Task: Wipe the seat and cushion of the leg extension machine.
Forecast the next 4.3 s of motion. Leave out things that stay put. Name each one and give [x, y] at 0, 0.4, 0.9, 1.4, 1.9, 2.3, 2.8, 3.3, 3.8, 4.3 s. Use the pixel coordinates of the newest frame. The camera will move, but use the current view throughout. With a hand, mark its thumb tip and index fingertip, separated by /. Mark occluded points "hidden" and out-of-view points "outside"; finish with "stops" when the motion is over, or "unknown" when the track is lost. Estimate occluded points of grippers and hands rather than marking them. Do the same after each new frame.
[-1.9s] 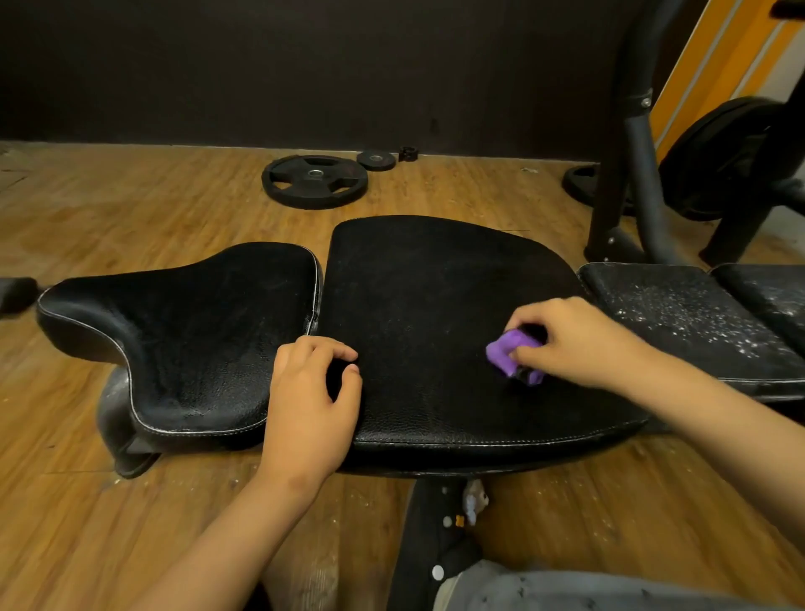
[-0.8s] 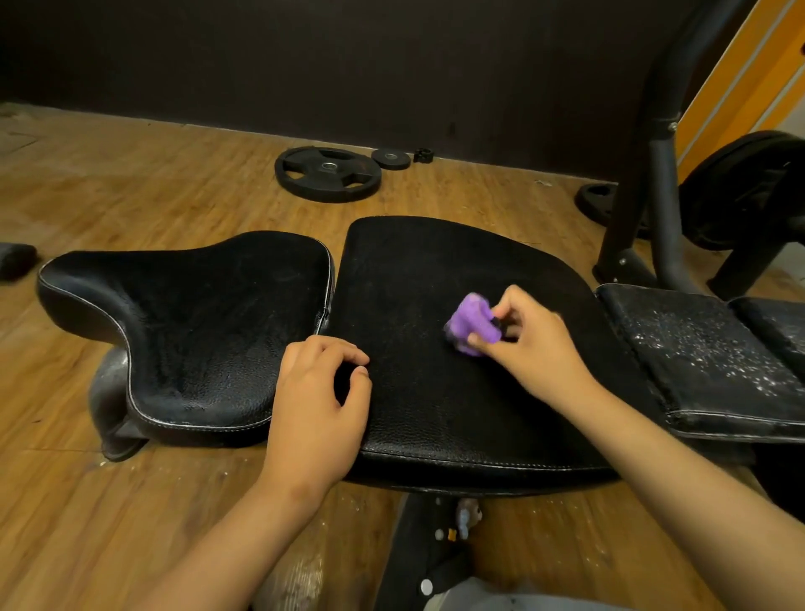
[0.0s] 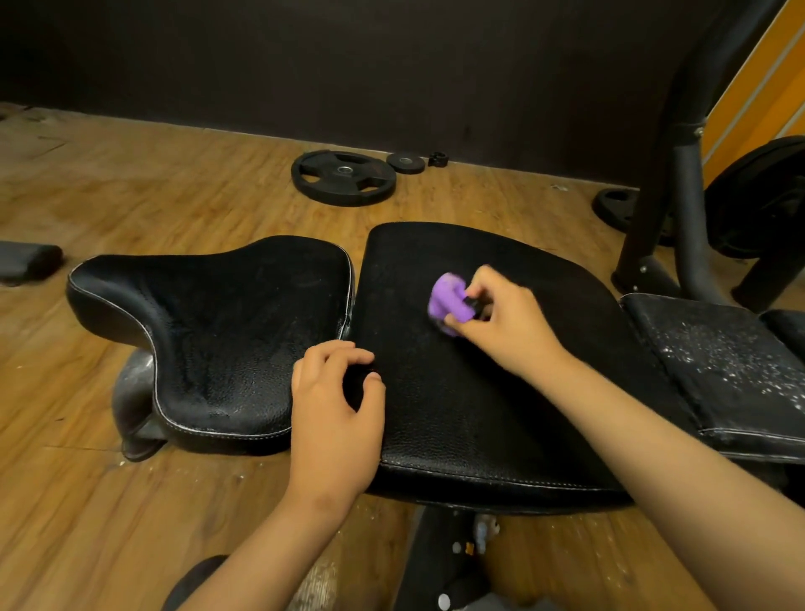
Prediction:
purple and black cleaning cloth: [453, 302] [404, 261] [380, 239] [510, 249] [415, 281] [549, 272] [430, 298] [633, 312] [422, 340] [349, 273]
left hand: [372, 371]/[379, 357] [371, 369]/[370, 347] [369, 369]/[374, 352] [369, 371]/[374, 353] [368, 369]/[375, 352] [365, 371]/[375, 351] [368, 371]/[375, 353] [366, 372]/[376, 352] [368, 377]/[376, 353] [248, 335]/[255, 329]
right hand: [444, 310]/[467, 307] [401, 271]/[417, 266] [380, 249]/[390, 243] [509, 261]/[520, 255] [412, 298]/[427, 293] [543, 281]/[556, 281] [428, 315]/[445, 309] [622, 321]/[638, 329] [419, 355]/[440, 356] [351, 281]/[363, 274]

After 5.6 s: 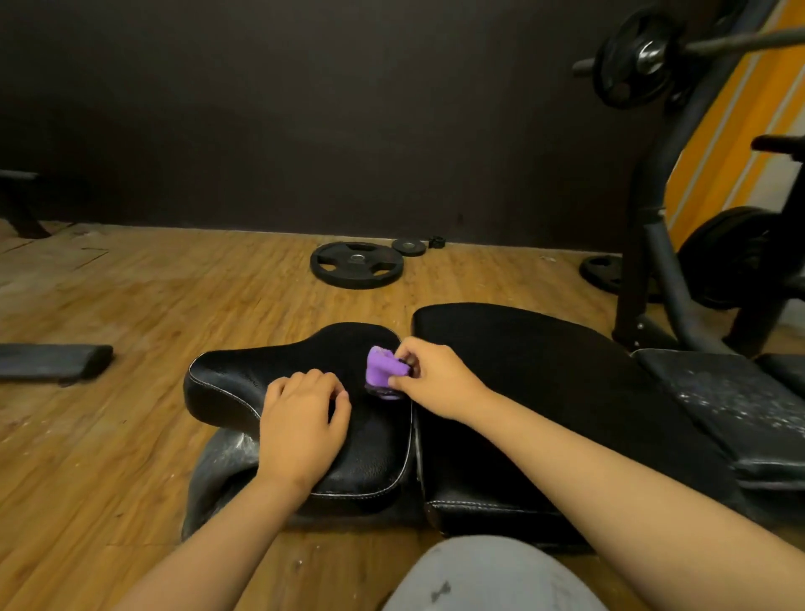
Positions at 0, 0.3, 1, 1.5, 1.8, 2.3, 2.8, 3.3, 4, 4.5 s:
purple and black cleaning cloth: [386, 372] [590, 344] outside [759, 487] outside outside outside outside outside [754, 350]
left hand: [341, 390]/[342, 403] [471, 405]/[474, 395] [765, 460]/[768, 449] [750, 444]/[758, 445] [754, 446]/[760, 448] [759, 449]/[761, 448] [761, 451]/[763, 448] [758, 451]/[760, 446] [737, 423]/[755, 434] [650, 319]/[652, 322]
right hand: [389, 380]/[392, 371] [590, 352]/[600, 345] outside [759, 493]/[761, 470] outside outside outside outside [803, 486]/outside [751, 348]/[742, 335]

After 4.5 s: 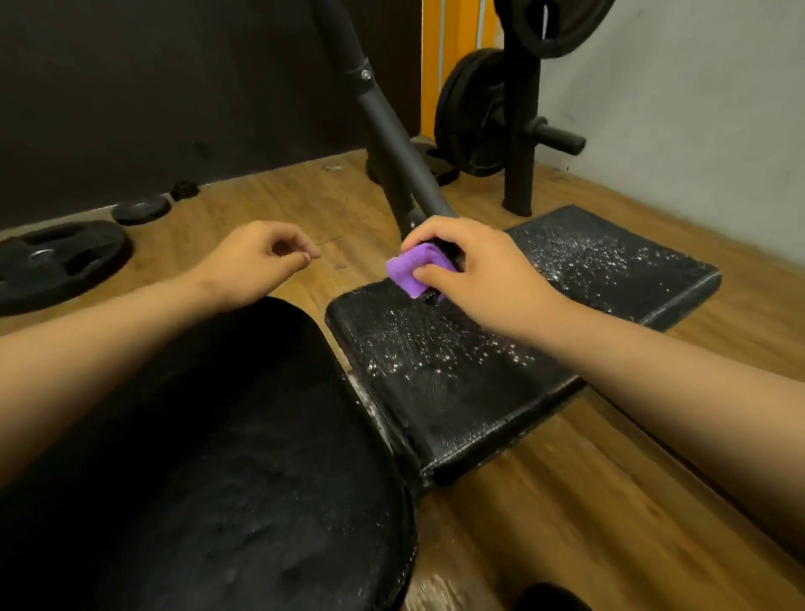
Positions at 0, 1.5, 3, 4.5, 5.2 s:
purple and black cleaning cloth: [421, 271] [415, 264] [454, 285] [459, 539] [423, 610]
left hand: [313, 256]/[322, 258] [327, 307]/[290, 325] [334, 338]/[341, 339] [371, 386]/[385, 387] [390, 377]/[401, 371]
right hand: [418, 268]/[401, 253] [417, 273]/[416, 279] [449, 288]/[438, 272] [449, 543]/[442, 505] outside/[382, 584]

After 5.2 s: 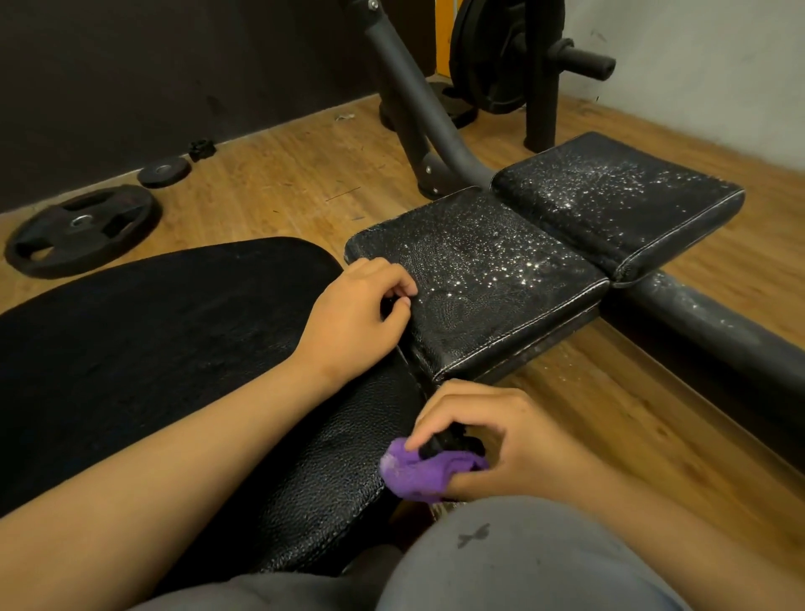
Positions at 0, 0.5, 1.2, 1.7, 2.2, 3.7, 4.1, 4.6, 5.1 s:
purple and black cleaning cloth: [431, 466] [468, 316] [498, 280] [454, 263] [414, 258] [346, 255] [392, 311] [368, 215] [376, 232]
left hand: [403, 299]/[413, 294] [403, 301]/[412, 294] [403, 299]/[414, 296] [397, 299]/[412, 293] [343, 232]/[349, 216] [318, 237]/[315, 258] [321, 236]/[315, 261] [327, 237]/[303, 259] [332, 238]/[310, 262]
right hand: [424, 474]/[398, 447] [459, 316]/[450, 305] [490, 283]/[480, 270] [450, 267]/[442, 257] [407, 263]/[400, 255] [344, 262]/[326, 264] [389, 325]/[359, 322] [358, 221]/[351, 212] [364, 237]/[360, 224]

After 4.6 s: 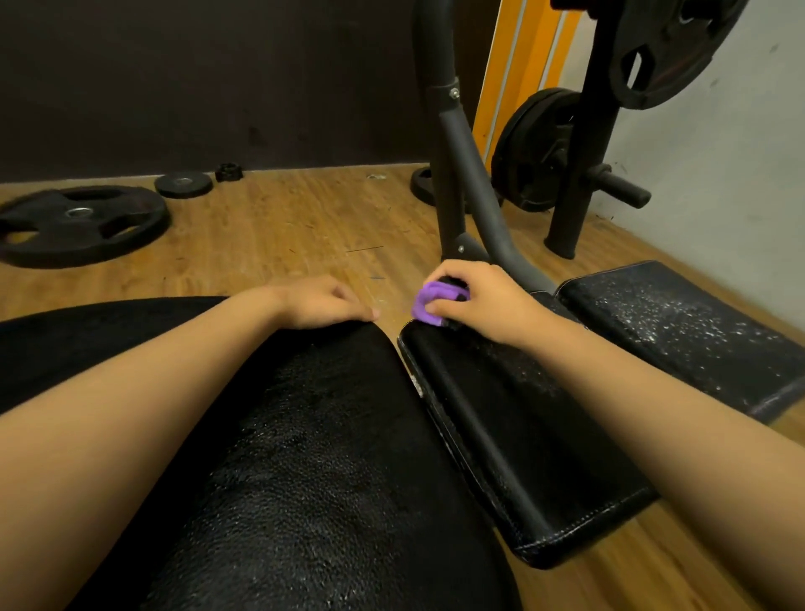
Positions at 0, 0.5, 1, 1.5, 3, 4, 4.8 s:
purple and black cleaning cloth: [439, 302] [446, 324] [472, 350] [514, 373] [670, 436] [611, 329] [545, 301]
left hand: [385, 315]/[350, 333] [397, 322]/[357, 338] [403, 321]/[366, 340] [404, 320]/[365, 340] [506, 356]/[456, 321] [492, 346]/[451, 316] [486, 335]/[450, 320]
right hand: [426, 306]/[419, 294] [432, 327]/[429, 310] [460, 353]/[453, 337] [501, 378]/[489, 358] [652, 448]/[637, 420] [600, 330]/[598, 324] [536, 304]/[532, 294]

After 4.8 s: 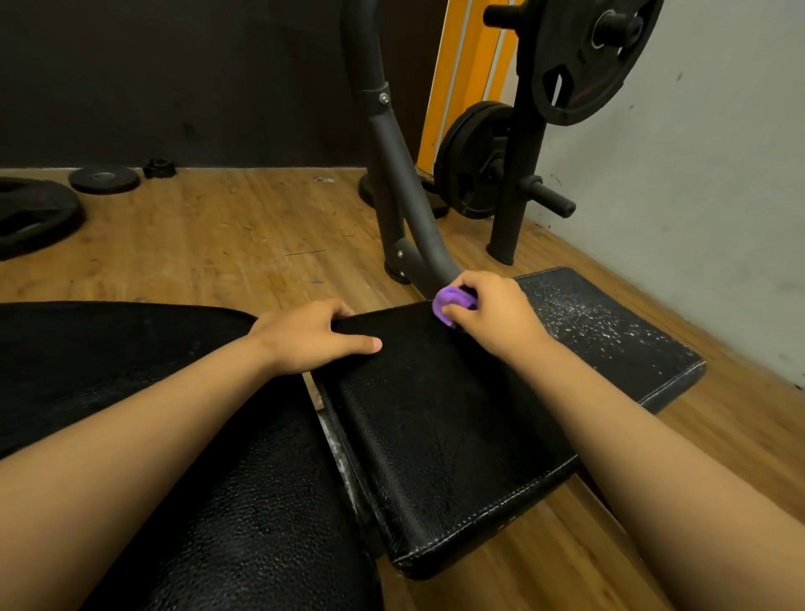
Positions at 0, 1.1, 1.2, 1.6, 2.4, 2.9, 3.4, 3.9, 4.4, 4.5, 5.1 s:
purple and black cleaning cloth: [454, 305] [455, 416] [455, 468] [619, 436] [648, 445] [640, 443] [677, 422] [672, 427] [714, 369] [707, 360] [691, 344]
left hand: [389, 340]/[361, 325] [377, 341]/[358, 316] [372, 340]/[359, 316] [457, 437]/[474, 390] [633, 439]/[650, 411] [618, 431]/[640, 406] [614, 428]/[641, 402] [612, 427]/[644, 403] [556, 322]/[551, 300] [525, 308]/[511, 285] [531, 300]/[491, 302]
right hand: [445, 308]/[443, 298] [443, 426]/[432, 403] [438, 479]/[425, 449] [607, 435]/[606, 424] [628, 447]/[649, 426] [629, 450]/[642, 413] [665, 417]/[675, 399] [666, 419]/[677, 416] [704, 355]/[687, 353] [698, 348]/[684, 355] [674, 338]/[661, 347]

